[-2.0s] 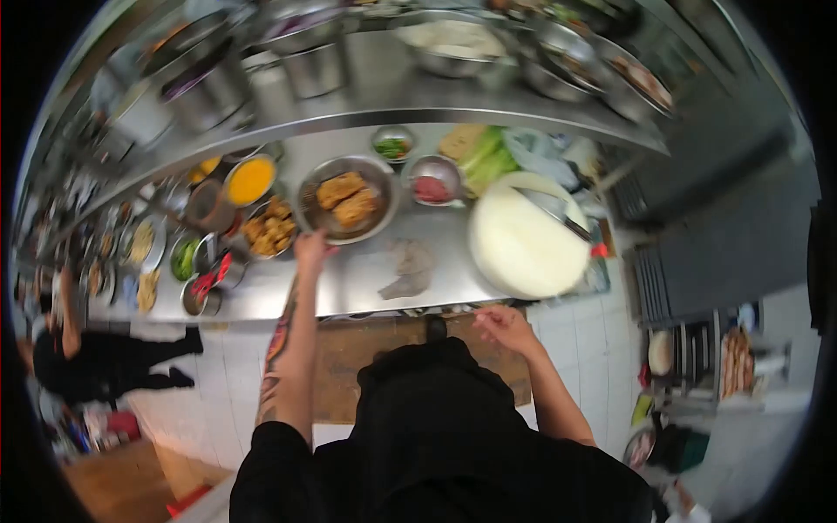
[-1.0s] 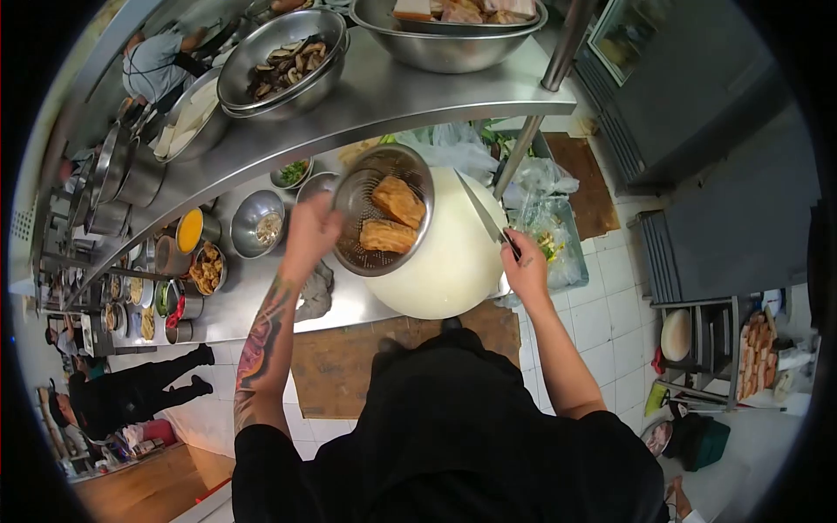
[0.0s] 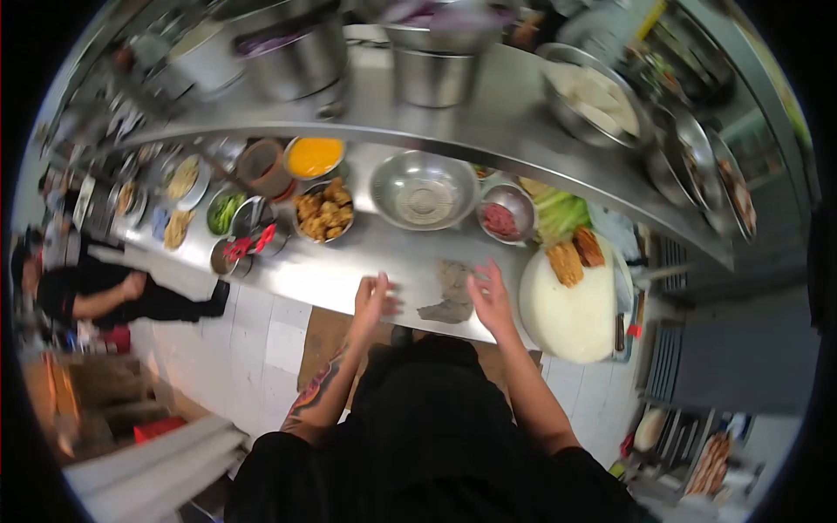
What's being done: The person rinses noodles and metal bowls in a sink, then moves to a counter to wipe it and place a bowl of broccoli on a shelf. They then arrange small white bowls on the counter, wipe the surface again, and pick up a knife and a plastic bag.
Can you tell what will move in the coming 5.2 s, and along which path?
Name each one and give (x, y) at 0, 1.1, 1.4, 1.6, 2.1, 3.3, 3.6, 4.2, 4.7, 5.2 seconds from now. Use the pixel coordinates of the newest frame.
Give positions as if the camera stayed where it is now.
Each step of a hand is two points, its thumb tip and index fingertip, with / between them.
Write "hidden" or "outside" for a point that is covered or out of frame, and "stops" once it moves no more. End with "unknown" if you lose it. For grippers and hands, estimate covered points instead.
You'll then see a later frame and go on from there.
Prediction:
gray cleaning rag: (451, 292) (451, 292) (451, 292) (451, 292) (451, 292) (451, 292) (451, 292) (427, 281) (400, 243) (400, 243)
small square white bowl: hidden hidden hidden hidden hidden (352, 373) (434, 324) (490, 303) (479, 291) (497, 277)
left hand: (381, 272)/(382, 281) (242, 298)/(240, 299) (220, 240)/(219, 237) (217, 240)/(218, 240) (228, 239)/(225, 236) (306, 385)/(309, 376) (331, 314)/(329, 306) (435, 269)/(436, 256) (468, 258)/(459, 267) (459, 251)/(457, 245)
right hand: (475, 275)/(486, 259) (245, 312)/(251, 308) (238, 253)/(247, 249) (240, 247)/(248, 242) (244, 245)/(252, 241) (373, 373)/(375, 359) (460, 329)/(465, 316) (504, 321)/(511, 317) (505, 300)/(511, 302) (520, 300)/(524, 294)

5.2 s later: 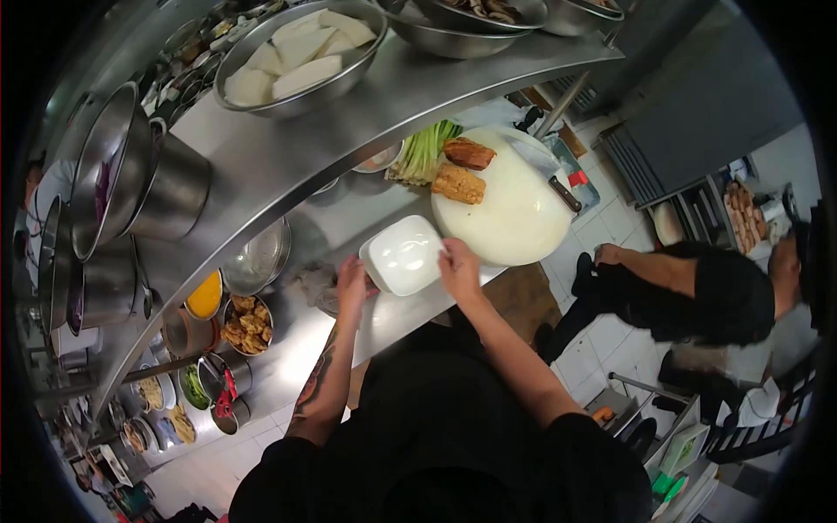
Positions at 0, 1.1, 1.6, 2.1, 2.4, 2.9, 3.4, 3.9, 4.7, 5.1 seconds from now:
large knife with dark handle: (547, 169) (547, 169) (547, 169) (547, 169) (547, 169) (547, 169) (547, 169) (547, 169) (551, 161) (614, 179)
gray cleaning rag: (318, 288) (318, 288) (318, 288) (318, 288) (318, 288) (318, 288) (318, 288) (321, 306) (355, 324) (345, 340)
small square white bowl: (407, 255) (422, 278) stops
small square white bowl: (375, 264) (395, 223) stops
small steel meat bowl: (377, 157) (386, 154) (610, 492) outside outside outside hidden hidden hidden hidden
left hand: (362, 259)/(359, 253) (361, 178)/(361, 170) (572, 458)/(575, 450) (528, 419)/(528, 408) (477, 377)/(467, 366) (516, 413)/(515, 400) (420, 339)/(410, 330) (348, 298)/(343, 306) (355, 313)/(343, 296) (357, 330)/(343, 320)
right hand: (445, 253)/(445, 245) (502, 360)/(517, 345) (585, 477)/(584, 475) outside outside (599, 456)/(606, 445) (568, 405)/(570, 407) (602, 251)/(604, 252) (577, 193)/(572, 170) (635, 201)/(624, 182)

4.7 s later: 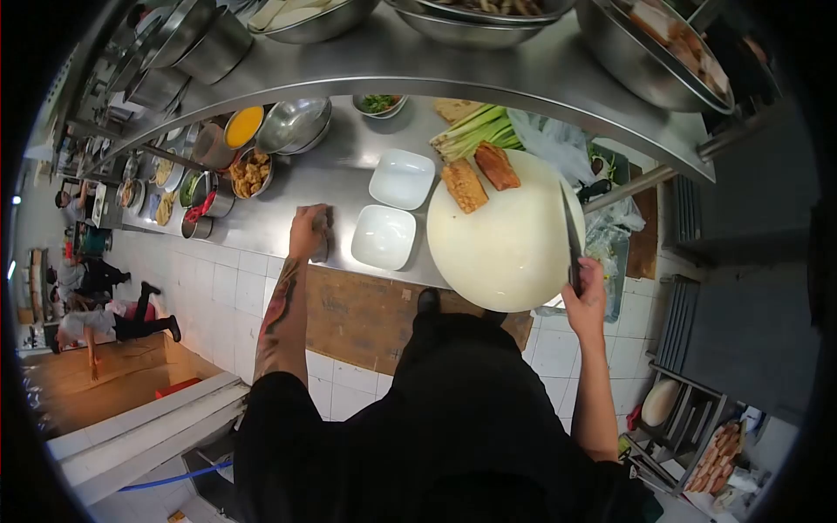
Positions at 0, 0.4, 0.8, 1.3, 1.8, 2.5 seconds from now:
large knife with dark handle: (572, 235) (613, 302) (670, 298) (699, 331) (711, 335) (707, 323)
gray cleaning rag: (322, 233) (311, 240) (659, 309) (726, 320) (716, 283) (743, 323)
left hand: (321, 223)/(322, 203) (316, 236)/(313, 222) (621, 312)/(642, 292) (708, 312)/(715, 304) (702, 287)/(704, 278) (720, 316)/(729, 309)
right hand: (566, 282)/(581, 258) (608, 339)/(618, 313) (676, 331)/(667, 318) (703, 354)/(695, 339) (714, 360)/(706, 347) (705, 353)/(712, 357)

